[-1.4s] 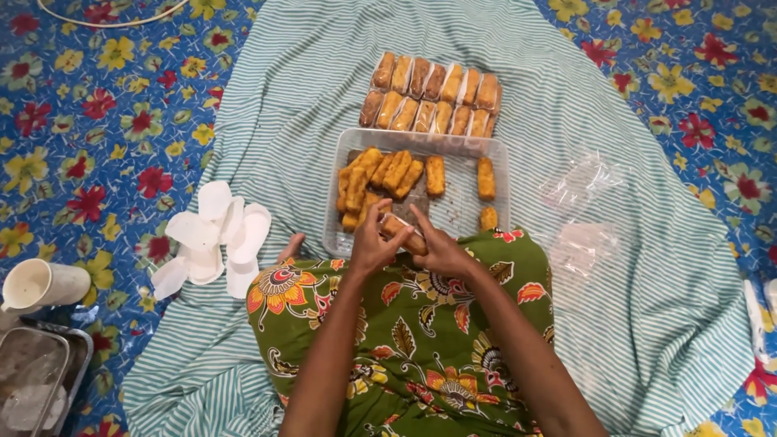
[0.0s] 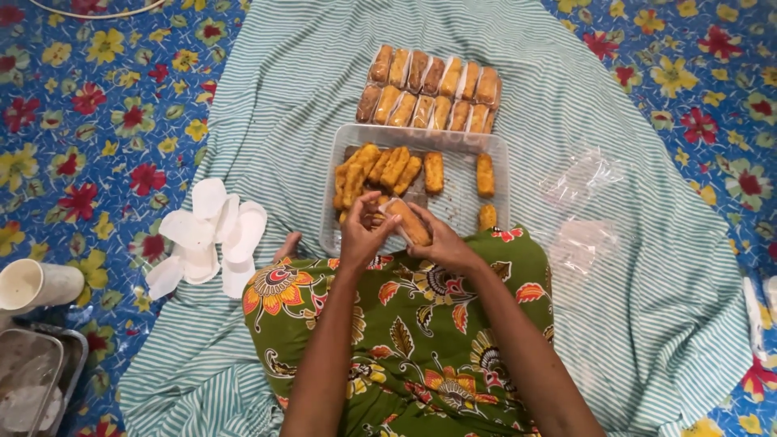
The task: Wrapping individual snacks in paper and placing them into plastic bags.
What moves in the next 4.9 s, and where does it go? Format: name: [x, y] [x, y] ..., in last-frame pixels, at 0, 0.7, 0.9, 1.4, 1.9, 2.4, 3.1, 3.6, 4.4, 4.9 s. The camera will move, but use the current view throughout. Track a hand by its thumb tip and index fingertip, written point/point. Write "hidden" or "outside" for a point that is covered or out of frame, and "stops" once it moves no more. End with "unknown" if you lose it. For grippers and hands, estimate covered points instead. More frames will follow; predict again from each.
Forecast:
golden fried snack in paper liner and clear wrapper: [408, 222] [409, 224] [408, 222] [410, 220] [429, 197] [423, 203] [408, 225] stops
left hand: [398, 219]/[378, 192] [396, 220]/[378, 193] [386, 213]/[376, 191] [384, 206]/[372, 189] [387, 208]/[378, 192] [408, 224]/[403, 211] [387, 209]/[380, 198] [386, 206]/[386, 202] [385, 209]/[383, 204] [380, 208]/[379, 192]
right hand: [410, 254]/[411, 204] [412, 256]/[409, 212] [411, 255]/[408, 212] [410, 251]/[410, 210] [439, 198]/[430, 188] [429, 207]/[427, 187] [415, 229]/[405, 207] stops

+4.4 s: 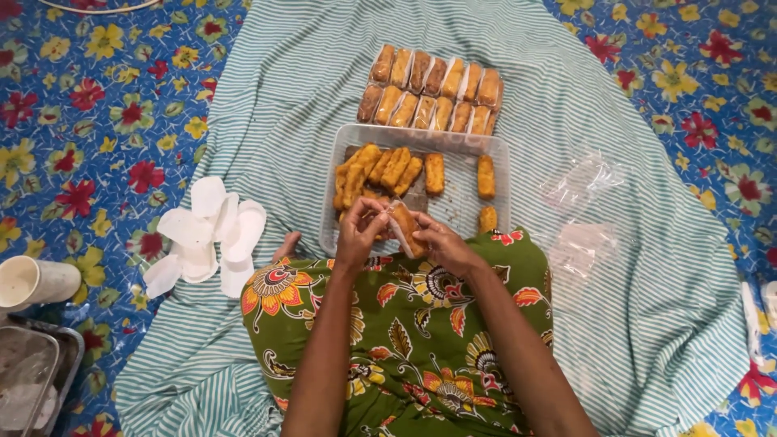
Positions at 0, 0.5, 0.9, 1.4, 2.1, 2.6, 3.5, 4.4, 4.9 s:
golden fried snack in paper liner and clear wrapper: [407, 229] [408, 229] [409, 227] [419, 215] [419, 213] [414, 218] [409, 217] [410, 220] [410, 223]
left hand: [385, 214]/[382, 209] [380, 213]/[378, 197] [377, 216]/[375, 201] [395, 227]/[402, 218] [396, 222]/[404, 210] [390, 222]/[396, 202] [394, 223]/[392, 209] [404, 224]/[398, 206] [403, 229]/[397, 208]
right hand: [412, 234]/[403, 211] [416, 234]/[405, 211] [418, 231]/[409, 209] [429, 216]/[421, 198] [428, 216]/[422, 198] [421, 223]/[417, 201] [411, 232]/[418, 197] [419, 210]/[417, 201] [420, 213]/[419, 208]

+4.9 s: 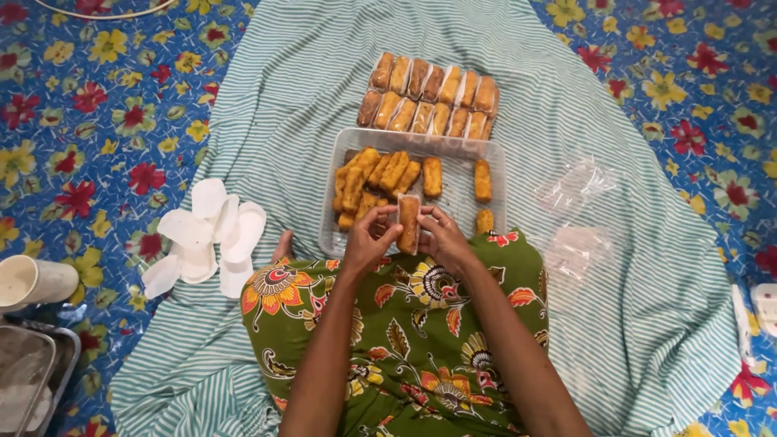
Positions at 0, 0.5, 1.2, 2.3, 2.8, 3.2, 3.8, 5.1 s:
golden fried snack in paper liner and clear wrapper: [408, 223] [411, 228] [411, 225] [411, 228] [411, 230] [411, 224] [402, 231] [401, 239]
left hand: [401, 229]/[395, 209] [404, 233]/[397, 214] [404, 230]/[399, 210] [405, 233]/[399, 214] [403, 234]/[399, 214] [403, 229]/[400, 207] [388, 210]/[383, 194] [379, 211]/[380, 206]
right hand: [417, 213]/[416, 209] [420, 208]/[419, 212] [423, 205]/[423, 210] [425, 205]/[420, 211] [427, 204]/[418, 208] [424, 204]/[421, 208] [407, 208]/[405, 213] [405, 217]/[404, 222]

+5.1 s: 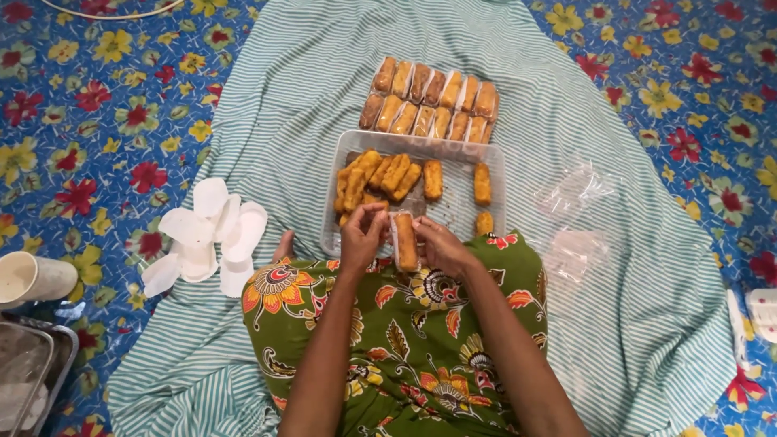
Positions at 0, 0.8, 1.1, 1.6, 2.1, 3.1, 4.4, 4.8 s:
golden fried snack in paper liner and clear wrapper: [404, 240] [406, 231] [404, 232] [415, 220] [420, 216] [408, 224] stops
left hand: [383, 212]/[384, 207] [399, 216]/[392, 207] [392, 212]/[390, 207] [399, 226]/[393, 217] [401, 233]/[399, 226] [392, 212]/[392, 213] [396, 223]/[394, 221] [408, 233]/[397, 220]
right hand: [409, 218]/[408, 224] [411, 210]/[408, 215] [410, 212]/[407, 215] [429, 203]/[425, 207] [435, 205]/[431, 207] [416, 209]/[414, 209] [418, 218]/[417, 213] [422, 214]/[422, 209]

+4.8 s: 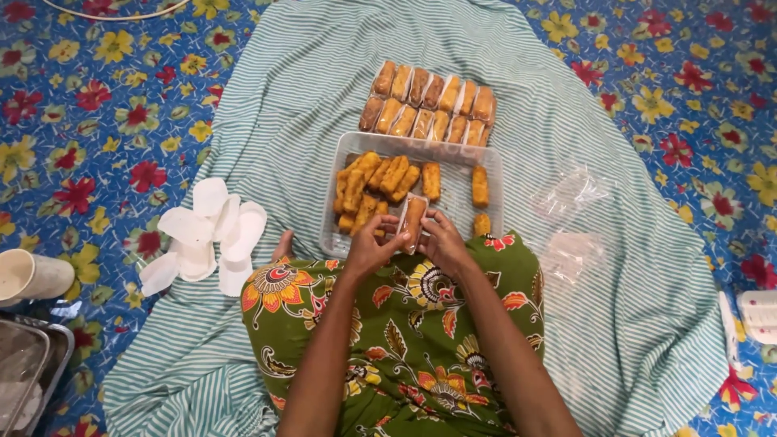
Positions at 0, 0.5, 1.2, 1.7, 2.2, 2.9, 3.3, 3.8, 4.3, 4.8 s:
left hand: [407, 234]/[396, 220] [415, 241]/[401, 214] [413, 239]/[402, 212] [410, 242]/[401, 215] [411, 245]/[401, 217] [410, 241]/[401, 213] [412, 240]/[403, 211] [412, 241]/[402, 213] [408, 225]/[400, 210] [403, 219]/[392, 208]
right hand: [421, 215]/[421, 210] [423, 212]/[424, 204] [427, 210]/[429, 207] [434, 201]/[430, 205] [434, 204]/[431, 209] [431, 205]/[431, 206] [439, 195]/[428, 198] [433, 201]/[432, 206] [424, 208]/[426, 203] [410, 219]/[408, 210]

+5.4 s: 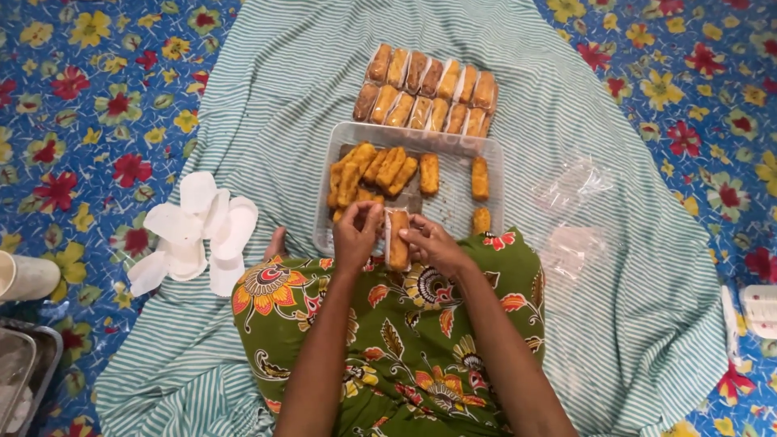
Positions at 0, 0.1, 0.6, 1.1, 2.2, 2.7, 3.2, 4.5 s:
left hand: [382, 207]/[380, 206] [384, 209]/[381, 206] [375, 214]/[374, 206] [377, 215]/[379, 220] [395, 221]/[385, 213] [383, 211]/[378, 210] [388, 218]/[377, 211] [380, 213]/[380, 211]

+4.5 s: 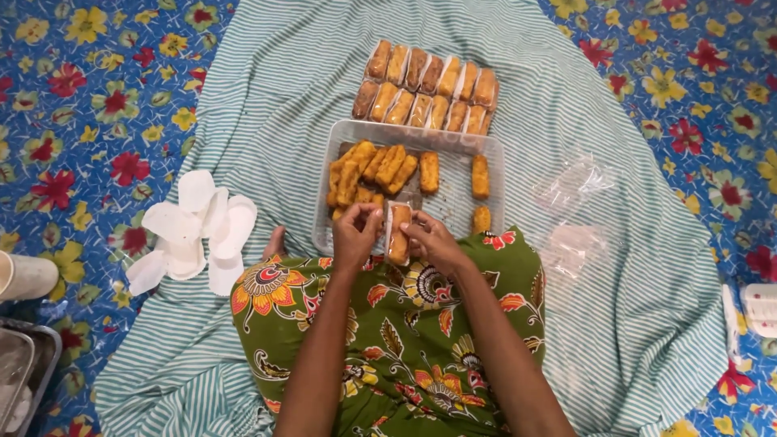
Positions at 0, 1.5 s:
left hand: [379, 211]/[380, 209] [392, 223]/[384, 215]

